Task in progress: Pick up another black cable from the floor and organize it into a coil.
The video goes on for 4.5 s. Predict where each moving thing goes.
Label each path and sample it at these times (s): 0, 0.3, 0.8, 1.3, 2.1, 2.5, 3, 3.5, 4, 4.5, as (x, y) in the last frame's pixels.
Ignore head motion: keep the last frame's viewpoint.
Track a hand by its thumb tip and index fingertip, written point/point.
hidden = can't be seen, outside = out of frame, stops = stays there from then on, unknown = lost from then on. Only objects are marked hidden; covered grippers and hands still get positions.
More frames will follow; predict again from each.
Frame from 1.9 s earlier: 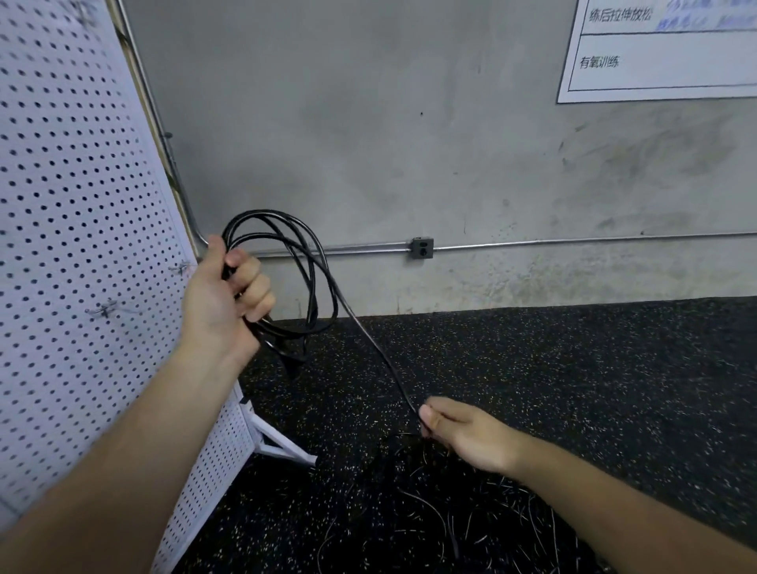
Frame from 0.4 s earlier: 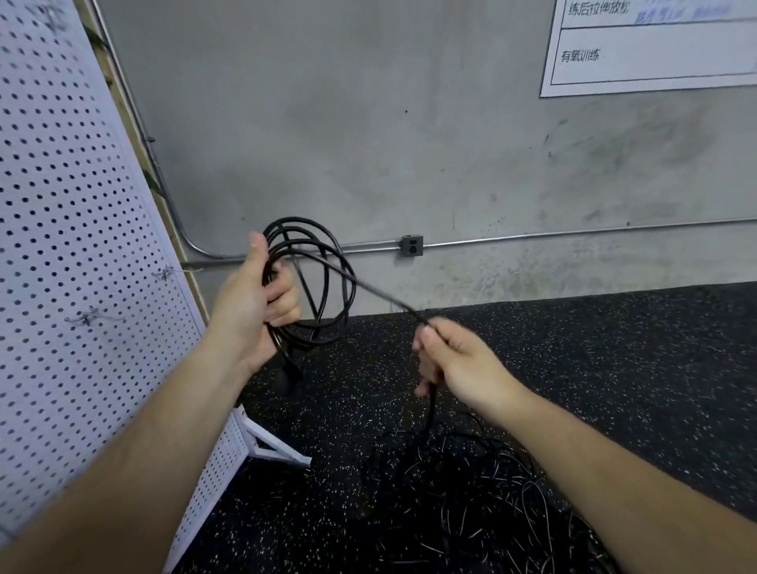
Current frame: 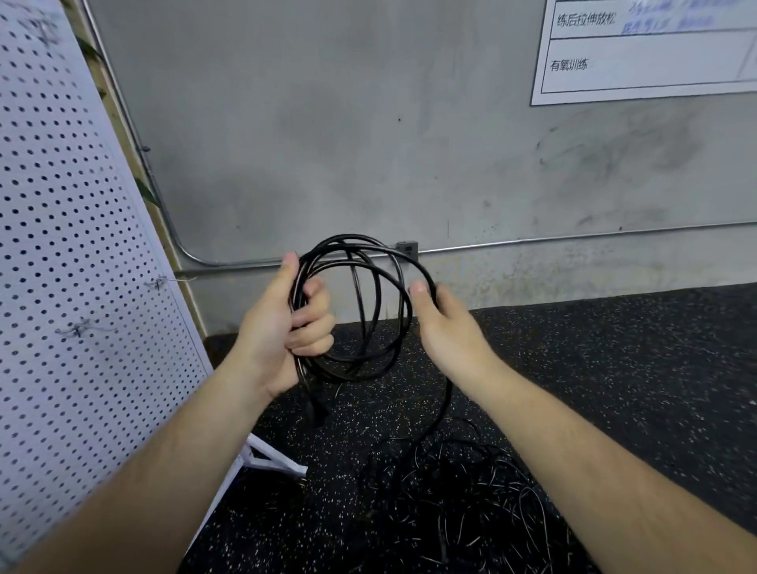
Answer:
black power cable: (361, 278) (373, 268) (384, 294) (390, 289) (380, 284) (324, 274) (318, 282) (367, 295) (285, 275) (369, 270)
left hand: (295, 253)/(314, 293) (320, 270)/(334, 305) (373, 321)/(384, 322) (357, 284)/(391, 317) (345, 284)/(348, 311) (258, 250)/(271, 272) (309, 269)/(316, 293) (371, 298)/(369, 328) (241, 243)/(258, 266) (290, 243)/(323, 275)
right hand: (412, 280)/(407, 292) (390, 315)/(398, 305) (373, 347)/(387, 340) (412, 338)/(409, 335) (384, 347)/(394, 347) (394, 441)/(395, 469) (356, 435)/(378, 448) (357, 325)/(382, 340) (421, 346)/(419, 372) (409, 324)/(408, 317)

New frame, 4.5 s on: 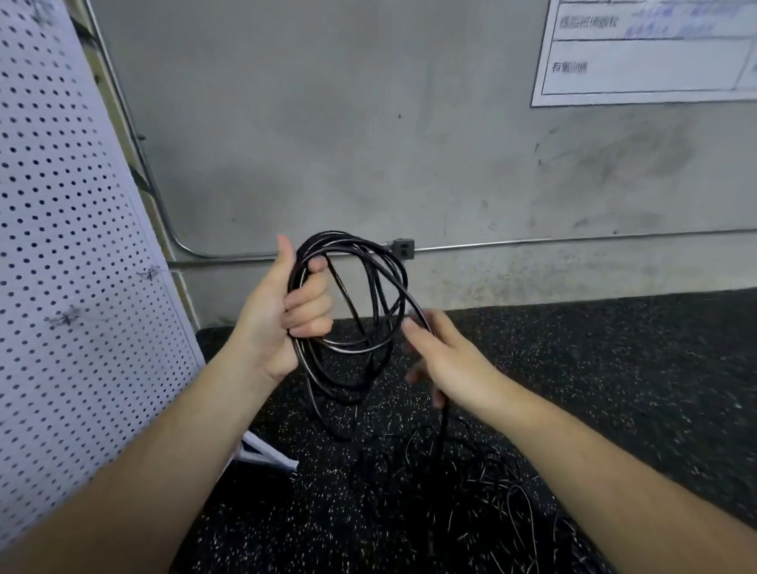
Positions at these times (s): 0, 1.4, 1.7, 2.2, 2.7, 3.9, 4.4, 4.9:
black power cable: (367, 266) (428, 312) (437, 309) (432, 307) (403, 446) (323, 308) (398, 395) (373, 315)
left hand: (287, 237)/(320, 270) (432, 375)/(426, 367) (432, 389)/(436, 367) (429, 384)/(411, 389) (433, 316)/(416, 361) (302, 252)/(303, 286) (401, 305)/(385, 344) (315, 251)/(329, 291)
right hand: (405, 321)/(403, 315) (470, 300)/(482, 272) (486, 284)/(496, 273) (481, 300)/(478, 274) (418, 339)/(402, 316) (388, 409)/(348, 390) (380, 336)/(420, 330) (429, 347)/(421, 371)

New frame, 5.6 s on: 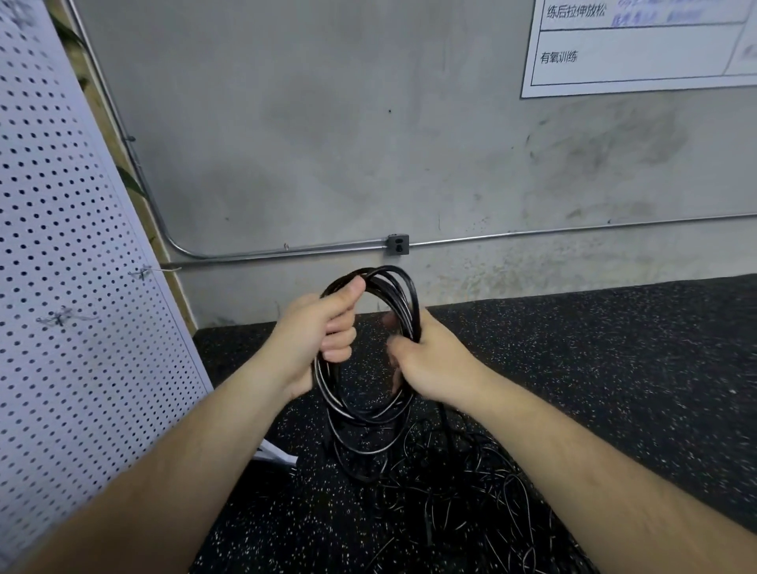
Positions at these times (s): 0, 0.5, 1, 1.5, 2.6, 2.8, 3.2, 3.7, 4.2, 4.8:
black power cable: (393, 293) (393, 289) (386, 264) (329, 251) (341, 256) (326, 258) (373, 279) (375, 278) (384, 283) (398, 294)
left hand: (365, 277)/(336, 313) (379, 278)/(372, 313) (369, 302)/(366, 330) (273, 259)/(279, 276) (319, 263)/(319, 288) (319, 267)/(318, 285) (370, 290)/(377, 306) (367, 306)/(343, 312) (367, 296)/(346, 333) (395, 342)/(386, 332)
right hand: (389, 337)/(382, 327) (390, 339)/(393, 326) (400, 298)/(408, 299) (369, 446)/(378, 454) (362, 364)/(370, 375) (402, 368)/(401, 363) (368, 351)/(377, 340) (460, 292)/(470, 308) (455, 276)/(441, 293) (413, 325)/(422, 306)

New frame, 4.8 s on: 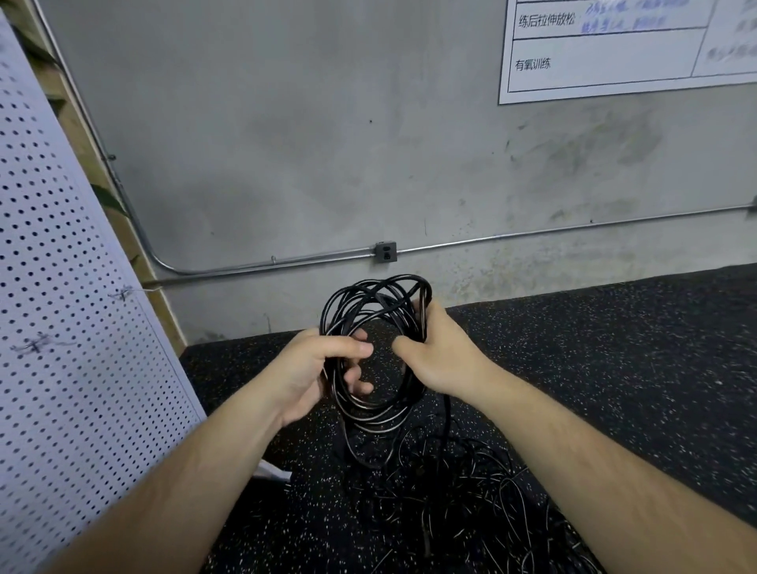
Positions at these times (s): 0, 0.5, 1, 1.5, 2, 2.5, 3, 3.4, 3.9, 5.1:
black power cable: (378, 305) (365, 327) (373, 318) (387, 340) (377, 337) (364, 319) (358, 292) (365, 300) (370, 301) (369, 276)
left hand: (376, 355)/(368, 345) (369, 364)/(350, 312) (333, 308)/(316, 312) (369, 341)/(361, 339) (367, 350)/(362, 339) (360, 338)/(354, 329) (361, 317)/(349, 338) (376, 329)/(365, 343) (364, 315)/(341, 337) (362, 294)/(371, 327)
right hand: (395, 336)/(404, 316) (382, 353)/(379, 320) (382, 353)/(375, 355) (393, 274)/(372, 302) (382, 310)/(390, 325) (363, 335)/(369, 336) (363, 295)/(391, 237) (405, 279)/(382, 271) (360, 324)/(389, 282) (393, 274)/(368, 317)

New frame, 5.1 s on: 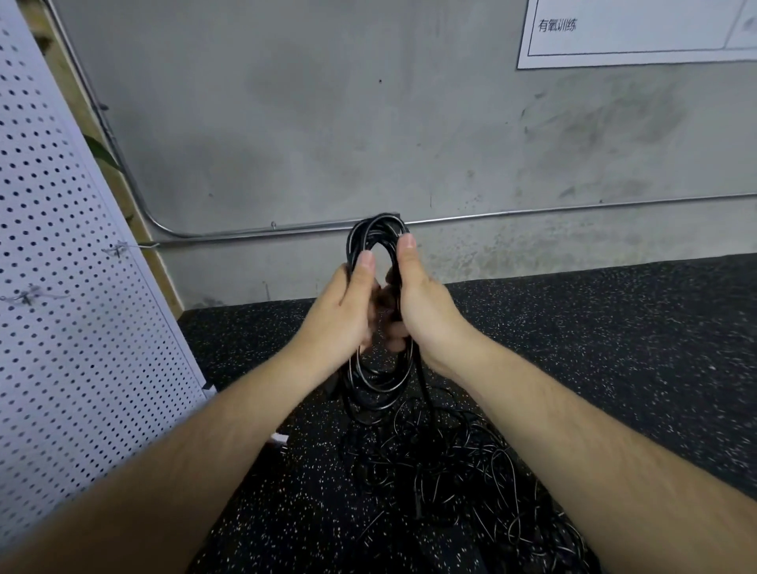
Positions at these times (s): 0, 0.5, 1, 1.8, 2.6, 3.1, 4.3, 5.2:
black power cable: (380, 237) (365, 225) (320, 234) (379, 250) (337, 249) (374, 263) (389, 295) (359, 311)
left hand: (372, 254)/(379, 290) (349, 253)/(335, 281) (297, 231)/(293, 247) (371, 261)/(360, 303) (303, 226)/(305, 262) (379, 294)/(355, 321) (395, 318)/(380, 314) (342, 279)/(330, 286)
right hand: (405, 235)/(375, 281) (400, 247)/(366, 282) (381, 398)/(383, 404) (363, 288)/(402, 295) (440, 280)/(424, 297) (377, 285)/(399, 276) (407, 314)/(408, 309) (345, 380)/(350, 355)

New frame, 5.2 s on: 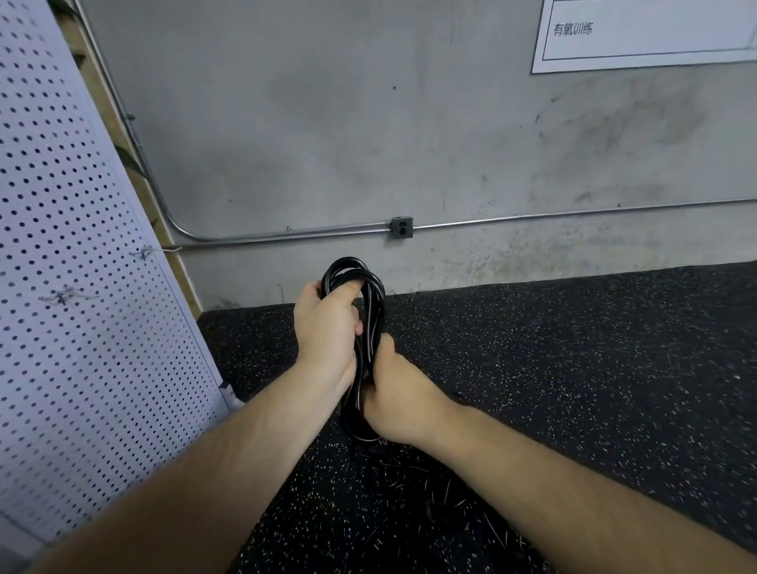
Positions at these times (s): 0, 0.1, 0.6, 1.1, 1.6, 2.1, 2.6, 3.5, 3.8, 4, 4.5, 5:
black power cable: (370, 314) (376, 299) (370, 313) (382, 262) (367, 250) (326, 251) (333, 244) (334, 248) (369, 269) (394, 281) (398, 286) (404, 296)
left hand: (355, 283)/(343, 289) (358, 270)/(343, 279) (360, 279)/(349, 280) (387, 294)/(386, 277) (339, 262)/(339, 273) (291, 245)/(291, 251) (330, 260)/(329, 263) (285, 217)/(299, 236) (332, 239)/(334, 280) (354, 249)/(355, 296) (398, 297)/(395, 328) (408, 321)/(415, 317)
right hand: (357, 380)/(362, 356) (360, 356)/(356, 332) (324, 384)/(340, 367) (355, 329)/(355, 318) (390, 327)/(396, 327) (412, 385)/(411, 388) (369, 357)/(357, 361) (443, 307)/(437, 328) (455, 265)/(446, 289) (450, 252)/(446, 272) (405, 305)/(408, 289) (422, 309)/(429, 304)

